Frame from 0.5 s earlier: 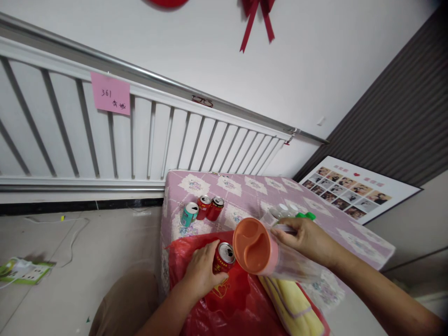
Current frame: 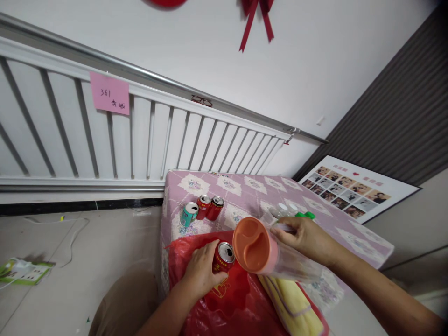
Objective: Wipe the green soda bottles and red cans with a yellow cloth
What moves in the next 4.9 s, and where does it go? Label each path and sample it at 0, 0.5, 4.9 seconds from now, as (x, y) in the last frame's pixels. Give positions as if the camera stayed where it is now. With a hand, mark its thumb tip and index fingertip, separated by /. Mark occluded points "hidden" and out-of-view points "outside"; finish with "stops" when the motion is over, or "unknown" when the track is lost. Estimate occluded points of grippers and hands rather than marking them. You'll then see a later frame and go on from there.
clear pitcher with orange lid: (276, 254) (277, 254) (267, 222)

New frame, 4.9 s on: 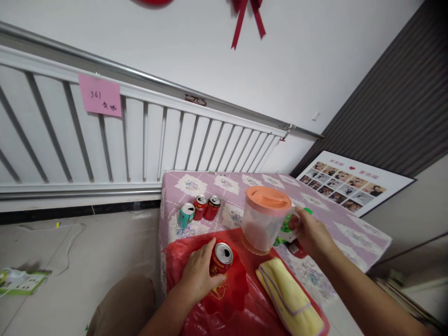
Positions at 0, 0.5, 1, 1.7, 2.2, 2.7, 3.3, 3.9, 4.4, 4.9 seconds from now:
clear pitcher with orange lid: (264, 220) (254, 219) (246, 218) stops
red can with gold lettering: (221, 259) (220, 261) (218, 262) (217, 260) (215, 259) (215, 262) (215, 268) stops
yellow cloth: (288, 297) (288, 297) (288, 297) (300, 298) (306, 304) (309, 307) (318, 304) (274, 303) (258, 307) (270, 303)
left hand: (220, 276)/(214, 239) (218, 277)/(213, 239) (216, 275)/(210, 240) (216, 274)/(215, 244) (216, 271)/(210, 240) (218, 273)/(213, 248) (218, 280)/(214, 252) stops

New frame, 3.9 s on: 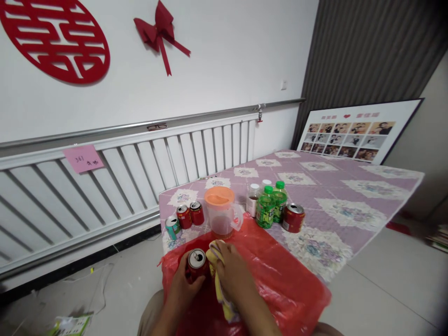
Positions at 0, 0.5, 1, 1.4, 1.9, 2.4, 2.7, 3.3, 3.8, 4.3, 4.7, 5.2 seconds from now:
yellow cloth: (220, 277) (219, 287) (222, 279) (232, 286) (224, 285) (225, 284) (223, 278) (225, 273) (230, 277) (230, 276) (231, 271) (232, 271)
left hand: (200, 275)/(195, 252) (199, 275)/(194, 252) (200, 274)/(195, 252) (198, 275)/(195, 250) (195, 277)/(198, 249) (200, 263)/(192, 247) (199, 264)/(195, 247) (194, 270)/(193, 245) (191, 271)/(198, 244) (197, 262)/(195, 247) (195, 267)/(197, 241) (194, 269)/(198, 242)
right hand: (220, 259)/(212, 243) (216, 267)/(209, 264) (216, 277)/(202, 270) (214, 281)/(209, 280) (220, 296)/(214, 265) (222, 290)/(213, 266) (223, 287)/(212, 260) (217, 276)/(211, 259) (216, 271)/(213, 266) (216, 277)/(213, 265) (218, 268)/(213, 258) (219, 267)/(214, 258)

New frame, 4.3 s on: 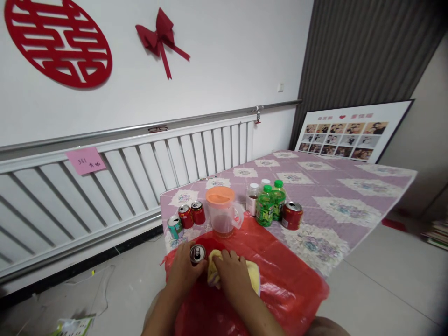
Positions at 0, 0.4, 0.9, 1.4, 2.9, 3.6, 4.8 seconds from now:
left hand: (199, 259)/(197, 245) (198, 264)/(199, 240) (197, 266)/(201, 240) (195, 265)/(204, 239) (199, 262)/(204, 241) (196, 263)/(206, 240) (198, 262)/(204, 244)
right hand: (219, 273)/(216, 262) (221, 264)/(215, 255) (221, 264)/(216, 255) (220, 268)/(218, 265) (221, 269)/(217, 259) (220, 273)/(217, 266) (222, 275)/(217, 262)

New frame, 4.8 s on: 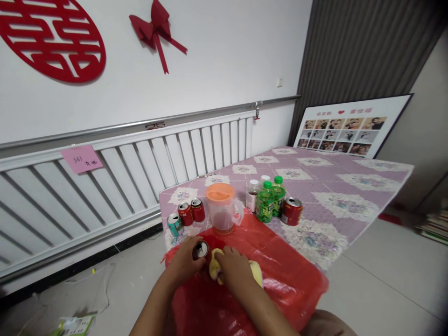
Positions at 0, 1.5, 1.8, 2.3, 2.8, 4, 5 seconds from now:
yellow cloth: (234, 269) (235, 267) (234, 281) (234, 274) (232, 267) (228, 279) (230, 279)
right hand: (223, 272)/(217, 259) (223, 267)/(218, 259) (217, 272)/(212, 270) (222, 271)/(214, 267) (221, 258)/(217, 249) (220, 278)/(216, 263) (218, 278)/(214, 266)

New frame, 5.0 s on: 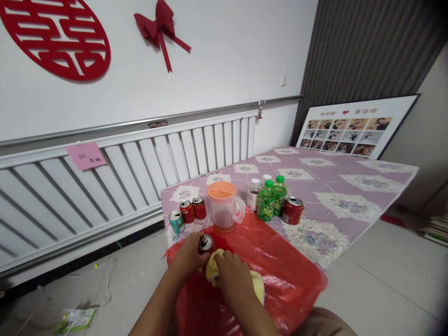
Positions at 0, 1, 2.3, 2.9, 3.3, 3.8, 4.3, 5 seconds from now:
yellow cloth: (231, 275) (227, 282) (228, 275) (219, 286) (232, 269) (229, 273) (229, 269) (220, 263)
left hand: (205, 255)/(208, 241) (205, 251)/(212, 233) (203, 253)/(207, 237) (206, 251)/(206, 239) (204, 252)/(206, 239) (204, 253)/(206, 236) (202, 254)/(210, 241) (206, 254)/(214, 238)
right hand: (219, 274)/(216, 263) (213, 284)/(209, 270) (216, 272)/(213, 261) (202, 276)/(196, 267) (226, 266)/(218, 253) (216, 274)/(213, 261) (228, 271)/(219, 254) (218, 246)/(228, 226)

